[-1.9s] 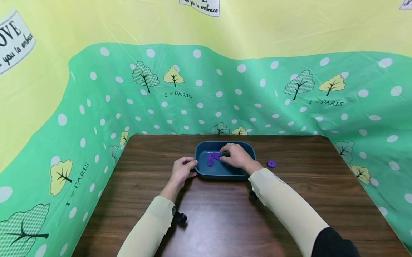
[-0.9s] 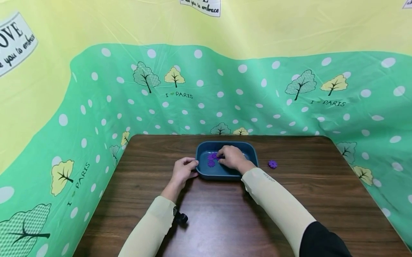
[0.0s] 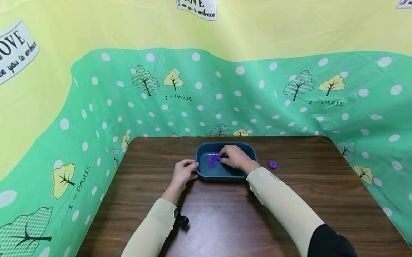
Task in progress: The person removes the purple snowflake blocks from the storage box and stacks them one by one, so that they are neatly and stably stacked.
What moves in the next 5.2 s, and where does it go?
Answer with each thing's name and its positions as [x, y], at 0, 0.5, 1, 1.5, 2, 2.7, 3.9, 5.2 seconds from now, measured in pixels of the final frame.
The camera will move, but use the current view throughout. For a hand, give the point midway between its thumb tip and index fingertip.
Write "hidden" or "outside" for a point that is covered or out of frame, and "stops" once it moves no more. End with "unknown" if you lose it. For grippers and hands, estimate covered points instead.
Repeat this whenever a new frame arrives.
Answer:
purple snowflake block: [218, 158] [224, 153] [233, 150] [250, 151] [266, 154] [273, 163] stops
right hand: [226, 159] [230, 155] [240, 152] [256, 152] [273, 155] [282, 163] [280, 165] [271, 147]

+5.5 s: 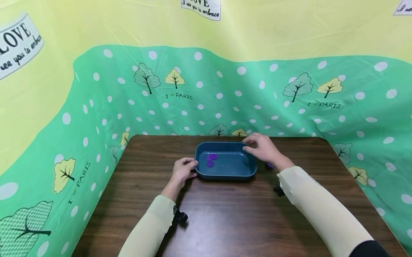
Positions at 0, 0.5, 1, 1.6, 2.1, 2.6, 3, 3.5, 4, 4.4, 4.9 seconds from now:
purple snowflake block: [214, 156] [214, 156] [214, 156] [214, 157] [213, 157] [213, 157] [214, 157] [219, 153] [230, 150] [241, 148] [256, 151]
right hand: [250, 146] [227, 153] [220, 157] [219, 158] [219, 159] [219, 159] [220, 157] [226, 155] [235, 151] [246, 150] [263, 152]

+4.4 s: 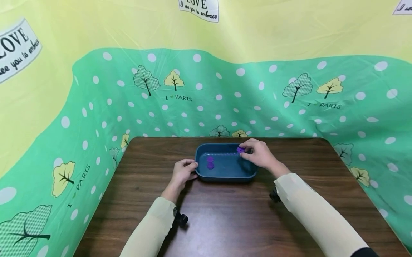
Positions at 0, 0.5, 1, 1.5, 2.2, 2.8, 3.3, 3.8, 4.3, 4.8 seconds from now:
purple snowflake block: [241, 150] [257, 153] [268, 157] [272, 163] stops
right hand: [246, 151] [263, 154] [276, 159] [280, 164] [280, 166] [280, 167] [280, 163] [270, 151] [246, 152] [228, 157]

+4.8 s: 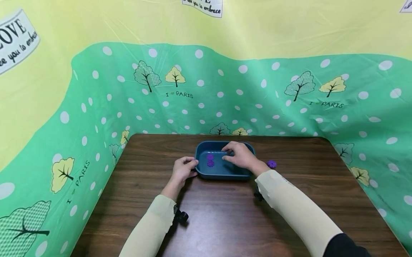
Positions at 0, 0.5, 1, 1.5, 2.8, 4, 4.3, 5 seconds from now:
purple snowflake block: [210, 163] [210, 163] [211, 164] [211, 164] [211, 164] [231, 154] [237, 153] [257, 153]
right hand: [229, 155] [219, 161] [215, 166] [215, 167] [215, 166] [236, 155] [243, 154] [262, 154]

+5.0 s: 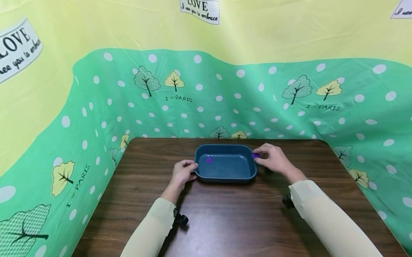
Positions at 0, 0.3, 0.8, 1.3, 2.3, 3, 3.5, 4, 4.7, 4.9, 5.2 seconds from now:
purple snowflake block: [256, 156] [264, 157] [270, 162] [271, 165] stops
right hand: [261, 157] [271, 159] [277, 163] [278, 166] [278, 167] [280, 160] [262, 151] [239, 152] [219, 159] [216, 161] [214, 163]

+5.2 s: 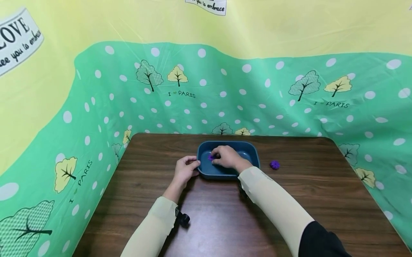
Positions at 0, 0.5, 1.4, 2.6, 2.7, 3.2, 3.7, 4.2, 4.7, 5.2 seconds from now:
purple snowflake block: [212, 157] [212, 157] [213, 158] [218, 155] [219, 155] [229, 153] [240, 151] [251, 151] [265, 153] [273, 157]
right hand: [217, 160] [216, 160] [216, 161] [223, 157] [224, 156] [234, 154] [245, 153] [258, 153] [271, 154] [280, 159]

